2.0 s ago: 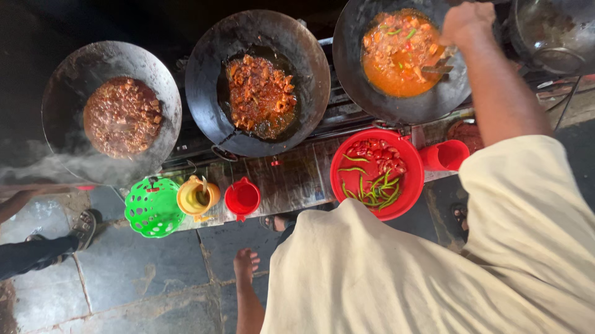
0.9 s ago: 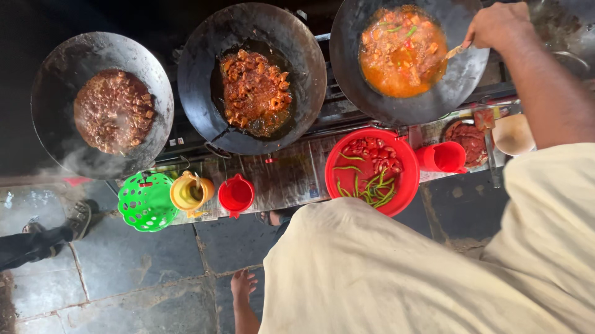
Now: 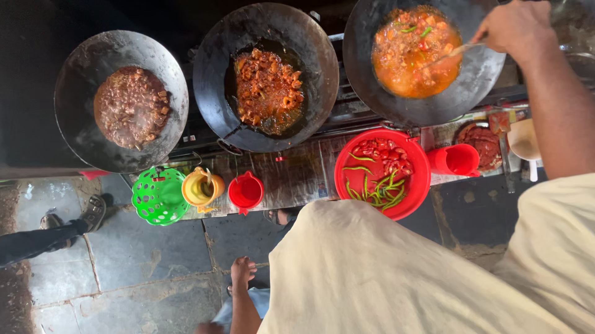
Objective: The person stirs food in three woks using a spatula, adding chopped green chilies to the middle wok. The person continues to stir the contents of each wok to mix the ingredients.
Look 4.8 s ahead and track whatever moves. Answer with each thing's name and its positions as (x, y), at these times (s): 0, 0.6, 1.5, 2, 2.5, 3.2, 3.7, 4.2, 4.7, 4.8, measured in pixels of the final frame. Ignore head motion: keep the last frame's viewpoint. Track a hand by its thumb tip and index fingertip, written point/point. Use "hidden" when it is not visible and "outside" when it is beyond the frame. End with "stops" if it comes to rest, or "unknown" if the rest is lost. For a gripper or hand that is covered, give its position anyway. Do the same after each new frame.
long metal spatula: (459, 51) (437, 60) (316, 123) (294, 133) (270, 151) (238, 120) (260, 138) (271, 126) (279, 104) (253, 102)
left hand: (247, 254)/(248, 254) (250, 255)/(252, 254) (220, 252)/(223, 251) (192, 246)/(197, 244) (193, 272)/(198, 269) (187, 270)/(192, 267) (178, 268)/(184, 264) (180, 264)/(185, 260) (185, 261)/(189, 259) (186, 261)/(191, 259)
right hand: (482, 45)/(473, 44) (453, 56)/(446, 50) (344, 149)/(334, 129) (316, 152)/(315, 144) (291, 158)/(274, 150) (256, 132)/(253, 129) (277, 147)/(276, 143) (291, 136)/(287, 132) (300, 115)/(294, 111) (274, 111)/(263, 103)

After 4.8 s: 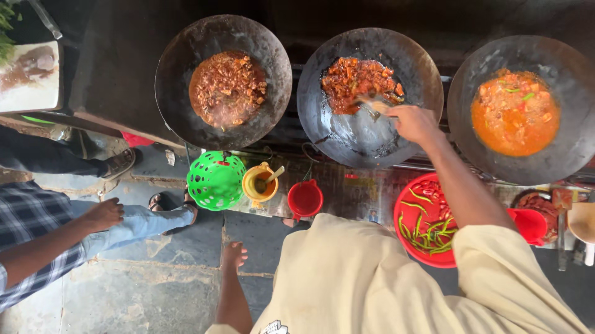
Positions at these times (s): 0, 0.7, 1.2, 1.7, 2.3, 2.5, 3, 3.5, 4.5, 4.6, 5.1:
long metal spatula: (379, 108) (388, 105) (412, 88) (373, 110) (398, 149) (386, 145) (372, 167) (356, 96) (350, 67) (360, 90) (370, 101)
left hand: (243, 238)/(244, 238) (223, 249)/(224, 248) (224, 249)/(226, 249) (230, 239)/(233, 239) (234, 238)/(237, 238) (251, 237)/(253, 237) (252, 248)/(254, 247) (251, 235)/(252, 235) (239, 256)/(240, 255) (237, 257)/(239, 256) (249, 247)/(250, 246)
right hand: (398, 120)/(388, 111) (410, 115)/(398, 107) (428, 103)/(421, 96) (389, 130)/(384, 123) (425, 150)/(418, 145) (406, 152)/(400, 148) (397, 193)/(379, 176) (366, 119)/(361, 99) (371, 87)/(359, 76) (380, 104)/(367, 98) (385, 129)/(375, 107)

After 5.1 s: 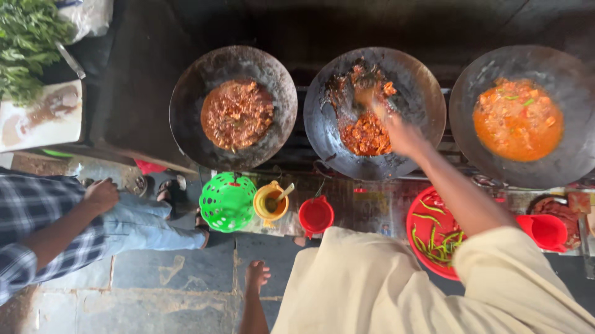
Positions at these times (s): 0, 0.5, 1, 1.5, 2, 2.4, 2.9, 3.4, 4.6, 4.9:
long metal spatula: (378, 110) (399, 125) (349, 164) (339, 142) (333, 141) (437, 119) (406, 88) (379, 59) (396, 147) (407, 150)
left hand: (264, 258)/(265, 257) (276, 253)/(275, 253) (273, 272)/(274, 274) (259, 278)/(260, 277) (260, 258)/(261, 258) (254, 272)/(256, 271) (253, 280)/(259, 283) (237, 258)/(241, 255) (247, 286)/(248, 290) (240, 249)/(242, 247)
right hand: (395, 137)/(383, 116) (411, 152)/(402, 137) (367, 176)/(357, 167) (351, 152)/(343, 139) (354, 158)/(339, 143) (466, 134)/(449, 126) (440, 103)/(422, 91) (403, 72)/(395, 68) (414, 161)/(404, 152) (426, 159)/(418, 153)

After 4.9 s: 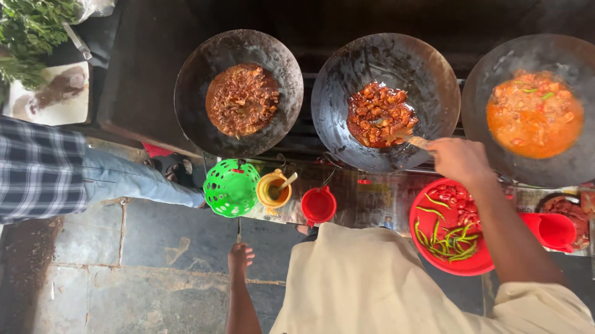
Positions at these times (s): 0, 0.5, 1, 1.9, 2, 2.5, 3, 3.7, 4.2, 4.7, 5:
long metal spatula: (416, 141) (404, 120) (415, 136) (384, 180) (383, 179) (283, 151) (272, 118) (260, 85) (226, 140) (257, 87) (248, 60)
left hand: (245, 239)/(248, 237) (255, 251)/(256, 250) (262, 249)/(263, 247) (240, 259)/(241, 258) (232, 258)/(234, 258) (195, 226)/(199, 227) (176, 221)/(180, 222) (175, 221)/(178, 222) (165, 234)/(167, 237) (150, 234)/(154, 235) (151, 237)/(154, 238)
right hand: (436, 151)/(428, 145) (415, 135)/(408, 129) (414, 170)/(411, 168) (370, 203)/(372, 202) (366, 204)/(368, 200) (296, 175)/(297, 159) (288, 131)/(277, 120) (280, 98)/(269, 91) (239, 169)/(234, 152) (266, 105)/(266, 97) (261, 80)/(255, 70)

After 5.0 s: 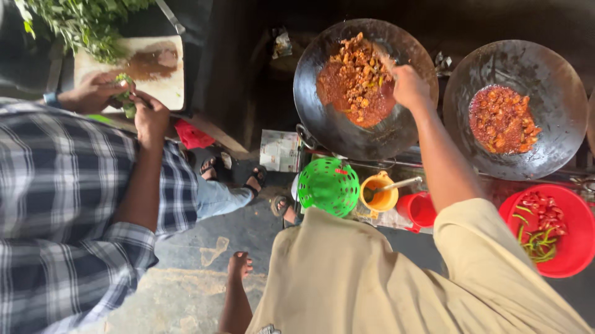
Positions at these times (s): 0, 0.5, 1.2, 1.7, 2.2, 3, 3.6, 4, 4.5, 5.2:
long metal spatula: (387, 62) (363, 70) (399, 129) (407, 132) (396, 102) (421, 122) (422, 156) (400, 128) (429, 162) (419, 174)
left hand: (250, 245)/(249, 246) (250, 242)/(250, 242) (249, 240)/(249, 241) (256, 241)/(255, 242) (277, 222)/(276, 223) (263, 244)/(263, 245) (256, 244)/(256, 245) (265, 231)/(266, 231) (196, 125)/(207, 125) (172, 122)/(183, 113)
right hand: (398, 85)/(392, 73) (374, 92)/(371, 76) (415, 148)/(407, 137) (428, 159)/(416, 146) (406, 125)/(403, 115) (433, 136)/(427, 127) (440, 172)/(431, 163) (418, 152)/(420, 131) (420, 205)/(418, 203) (415, 216)/(411, 212)

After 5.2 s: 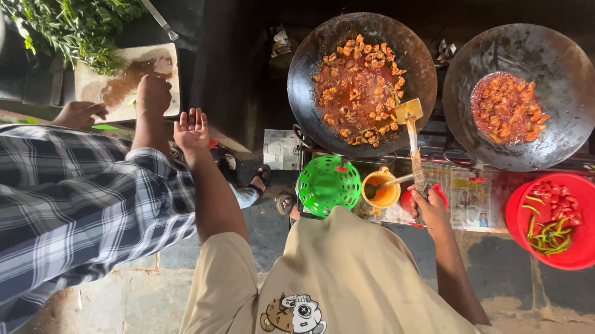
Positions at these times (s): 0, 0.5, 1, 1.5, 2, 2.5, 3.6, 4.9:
long metal spatula: (415, 153) (412, 150) (424, 154) (424, 163) (408, 144) (415, 145) (417, 130) (408, 118)
handful of green curry leaves: (143, 88) (143, 88) (172, 74) (168, 76) (341, 65) (361, 57) (370, 86) (370, 86)
left hand: (173, 120)/(183, 111) (174, 119)/(186, 110) (200, 91)/(176, 76) (156, 81)/(161, 82) (343, 65)/(341, 64) (353, 55)/(352, 46) (328, 90)/(329, 95) (244, 247)/(250, 238)
right hand: (414, 194)/(410, 190) (411, 191)/(408, 187) (420, 195)/(417, 192) (421, 209)/(418, 209) (405, 184)/(402, 182) (411, 187)/(408, 184) (428, 167)/(435, 145) (432, 129)/(421, 126)

